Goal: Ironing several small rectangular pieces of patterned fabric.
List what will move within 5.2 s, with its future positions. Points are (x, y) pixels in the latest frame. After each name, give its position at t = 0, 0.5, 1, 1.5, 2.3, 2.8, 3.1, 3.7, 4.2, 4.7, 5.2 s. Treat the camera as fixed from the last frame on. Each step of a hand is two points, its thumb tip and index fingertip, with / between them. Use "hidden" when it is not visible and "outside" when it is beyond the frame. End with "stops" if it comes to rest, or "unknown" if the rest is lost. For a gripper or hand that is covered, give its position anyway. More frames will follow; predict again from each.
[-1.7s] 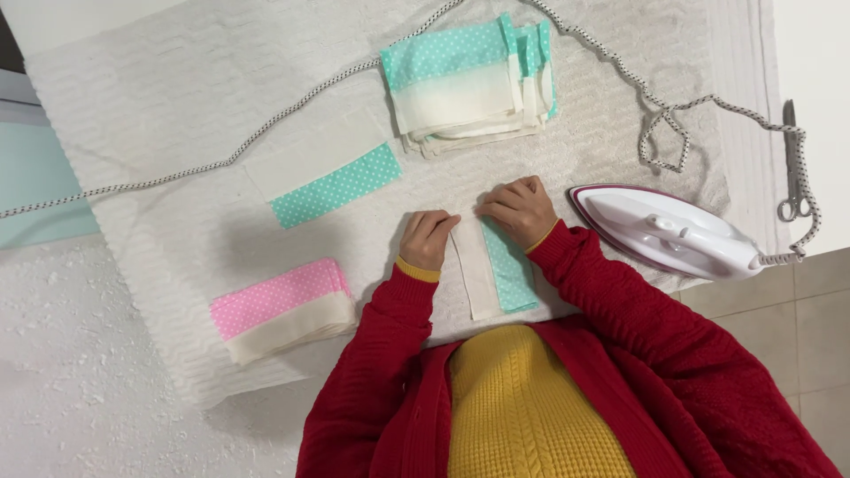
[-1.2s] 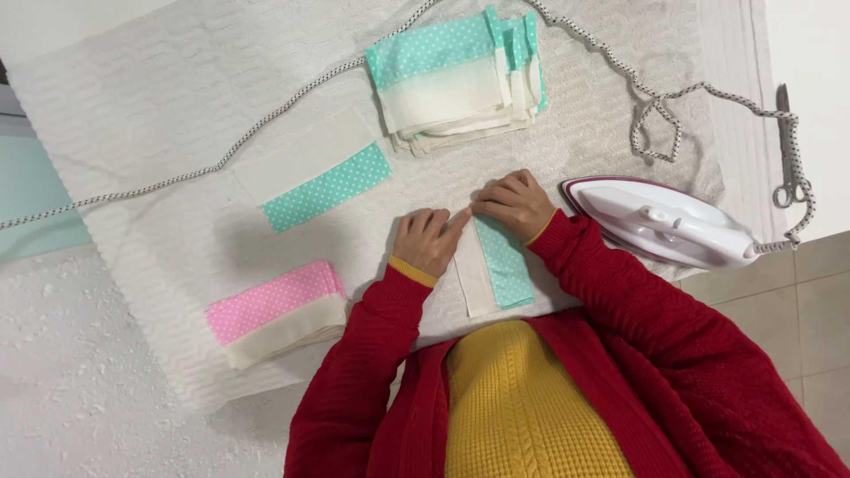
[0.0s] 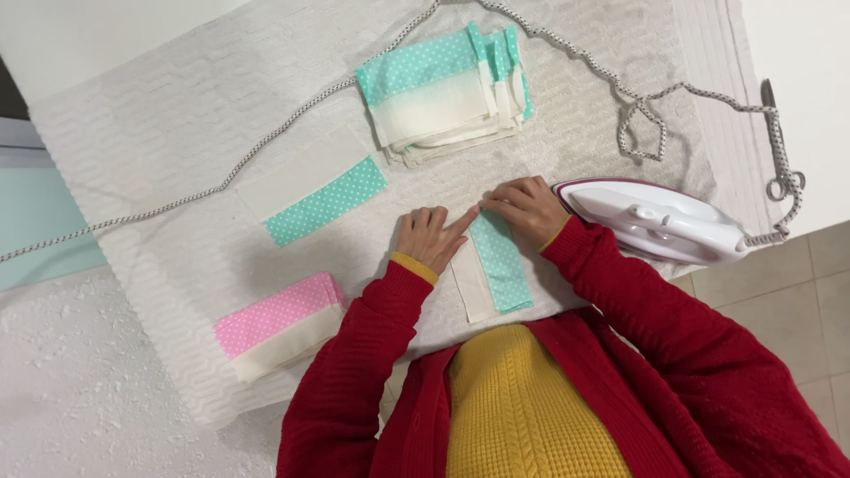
white and maroon corded iron: (649, 220) (649, 220) (641, 220) (570, 199) (553, 199) (526, 197) (519, 201) (496, 204) (516, 206) (630, 190) (514, 209)
left hand: (463, 240)/(477, 205) (461, 238)/(478, 206) (464, 235)/(480, 205) (462, 240)/(472, 211) (456, 239)/(465, 218) (440, 232)/(435, 221) (432, 227)/(429, 222) (395, 240)/(399, 225) (431, 216)/(429, 204) (466, 213)/(461, 207) (433, 229)/(429, 226)
right hand: (507, 213)/(487, 201) (513, 220)/(494, 204) (630, 230)/(653, 206) (552, 217)/(568, 184) (534, 224)/(547, 188) (516, 222)/(543, 196) (509, 225)/(534, 197) (485, 232)/(513, 202) (500, 224)/(529, 198) (611, 186)/(648, 175) (487, 223)/(515, 194)

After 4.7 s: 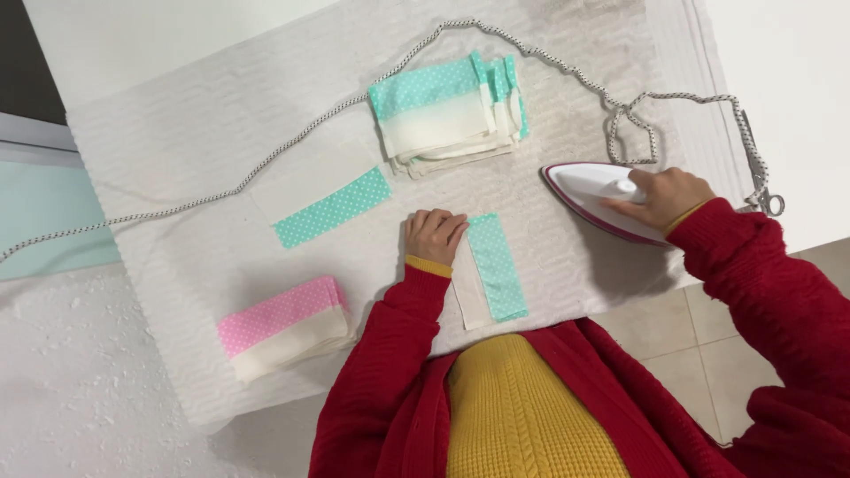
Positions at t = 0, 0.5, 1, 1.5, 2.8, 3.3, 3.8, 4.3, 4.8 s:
white and maroon corded iron: (619, 202) (513, 211) (494, 210) (496, 214) (625, 209) stops
teal polka-dot and cream fabric piece: (485, 271) (479, 277) (482, 277) (482, 277) (473, 277) (476, 268) (447, 163) (426, 100) (426, 100)
teal polka-dot and cream fabric piece: (320, 193) (320, 193) (320, 193) (320, 193) (320, 193) (320, 193) (320, 193) (314, 166) (331, 197)
left hand: (466, 226)/(462, 220) (435, 241)/(430, 237) (391, 249)/(393, 242) (396, 245)/(394, 236) (434, 183)/(429, 168) (466, 222)/(464, 212) (406, 129)/(397, 122) (384, 160)/(360, 143) (352, 207)/(347, 201)
right hand: (602, 203)/(635, 195) (485, 234)/(513, 210) (470, 239)/(500, 214) (473, 242)/(498, 217) (489, 260)/(479, 214) (511, 255)/(507, 218) (482, 194)/(492, 145) (481, 94)/(489, 61) (465, 219)/(464, 187)

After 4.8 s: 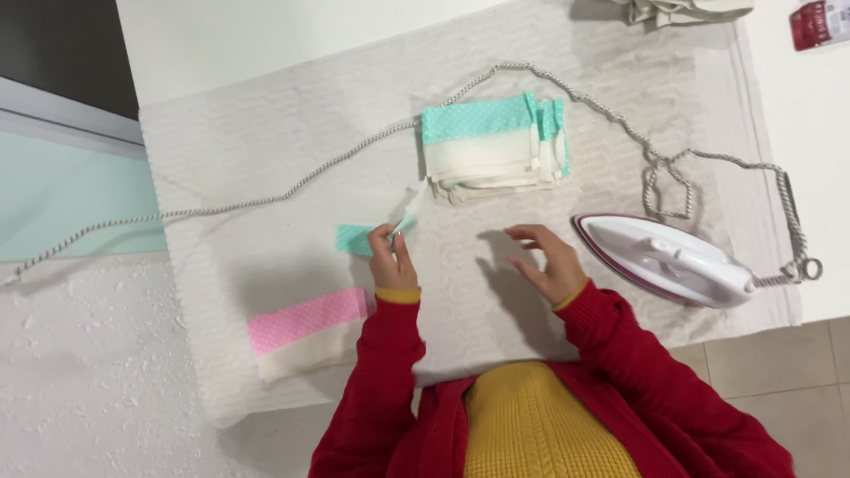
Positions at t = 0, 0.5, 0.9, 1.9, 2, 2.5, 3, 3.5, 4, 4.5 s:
teal polka-dot and cream fabric piece: (385, 226) (506, 316) (508, 326) (511, 319) (512, 316) (511, 307) stops
left hand: (399, 237)/(395, 231) (463, 252)/(462, 245) (501, 366)/(481, 338) (488, 261)/(485, 247) (486, 262)/(482, 247) (482, 266)/(483, 259) (472, 270)/(477, 258) (495, 286)/(491, 261) (502, 302)/(488, 265) (505, 302)/(495, 264)
right hand: (509, 260)/(511, 229) (529, 320)/(523, 307) (536, 362)/(535, 346) (495, 261)/(499, 249) (498, 260)/(501, 251) (506, 262)/(503, 255) (508, 262)/(503, 257) (512, 263)/(503, 257) (524, 264)/(510, 254) (530, 267)/(515, 256)

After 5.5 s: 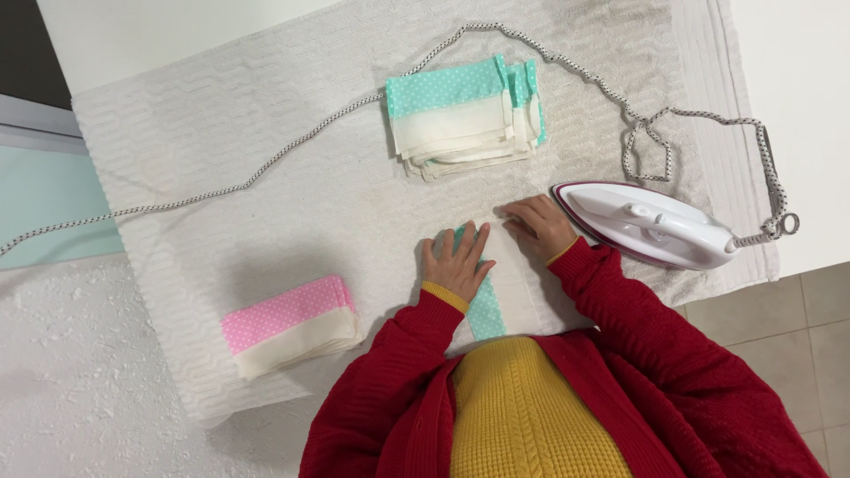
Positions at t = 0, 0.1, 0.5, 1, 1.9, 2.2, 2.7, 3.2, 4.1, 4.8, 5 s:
white and maroon corded iron: (644, 224) (644, 224) (644, 224) (638, 220) (561, 216) (557, 214) (531, 208) (515, 205) (566, 208) (555, 206) (544, 208)
left hand: (493, 262)/(484, 225) (493, 261)/(484, 225) (495, 264)/(481, 226) (495, 264)/(487, 226) (454, 242)/(451, 227) (446, 241)/(448, 235) (437, 246)/(442, 238) (401, 245)/(403, 237) (449, 228)/(441, 226) stops
right hand: (508, 226)/(505, 209) (510, 223)/(505, 210) (516, 229)/(509, 219) (617, 220)/(643, 196) (533, 241)/(557, 215) (530, 239)/(555, 213) (504, 236)/(534, 214) (491, 238)/(520, 215) (540, 235)/(568, 213) (532, 231)/(556, 205) (519, 238)/(545, 212)

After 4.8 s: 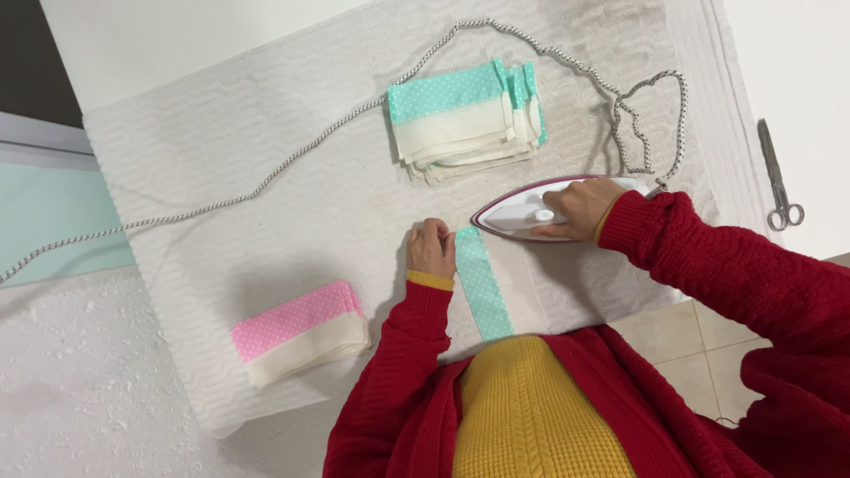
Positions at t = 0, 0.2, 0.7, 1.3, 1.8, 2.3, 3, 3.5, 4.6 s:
white and maroon corded iron: (558, 210) (546, 213) (522, 218) (634, 208) (642, 215) stops
teal polka-dot and cream fabric piece: (497, 280) (496, 282) (500, 285) (500, 281) (482, 263) (475, 276) (482, 282) (493, 282) (492, 273)
left hand: (450, 236)/(444, 232) (448, 239)/(443, 227) (408, 234)/(405, 215) (479, 231)/(475, 228) (450, 237)/(446, 217) (469, 330)/(467, 318) (463, 294)/(458, 288) (464, 238)/(460, 230) (448, 238)/(453, 230)
right hand: (535, 235)/(559, 209) (522, 242)/(548, 217) (496, 249)/(524, 225) (614, 214)/(649, 192) (506, 322)/(492, 269) (471, 235)/(455, 206) (519, 341)/(501, 321) (477, 241)/(473, 217) (489, 226)/(484, 221)

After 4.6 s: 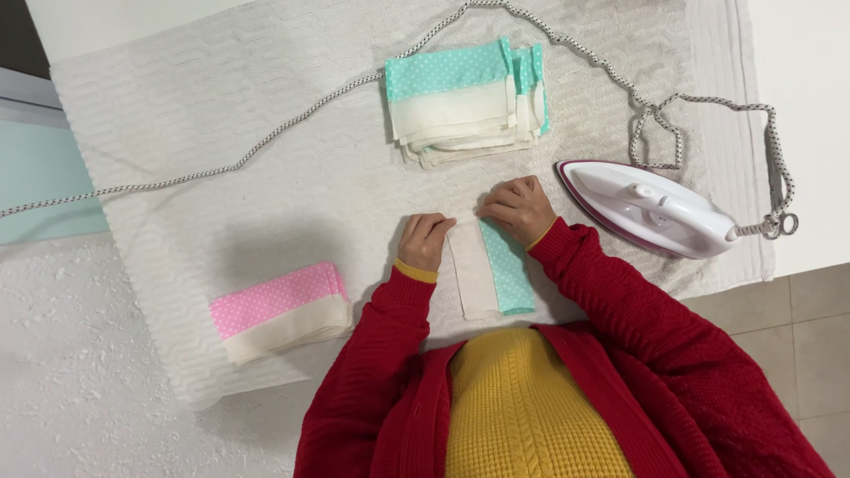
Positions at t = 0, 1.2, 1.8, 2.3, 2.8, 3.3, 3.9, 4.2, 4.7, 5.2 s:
white and maroon corded iron: (648, 208) (648, 208) (648, 208) (636, 208) (593, 211) (583, 208) (564, 201) (552, 200) (526, 199) (504, 179)
teal polka-dot and cream fabric piece: (489, 266) (490, 265) (493, 266) (497, 265) (496, 264) (495, 264) (494, 264) (493, 265) (493, 267) (500, 251)
left hand: (444, 227)/(450, 219) (469, 248)/(476, 220) (498, 246)/(492, 213) (511, 243)/(509, 209) (504, 244)/(500, 215) (494, 245)/(488, 218) (486, 251)/(480, 231) (478, 254)/(472, 238) (461, 259)/(458, 249) (424, 295)/(428, 282)
right hand: (488, 217)/(483, 211) (512, 220)/(503, 209) (519, 222)/(506, 205) (630, 211)/(657, 181) (580, 231)/(597, 198) (570, 227)/(585, 197) (547, 219)/(566, 191) (537, 223)/(559, 197) (511, 226)/(538, 200) (487, 204)/(507, 179)

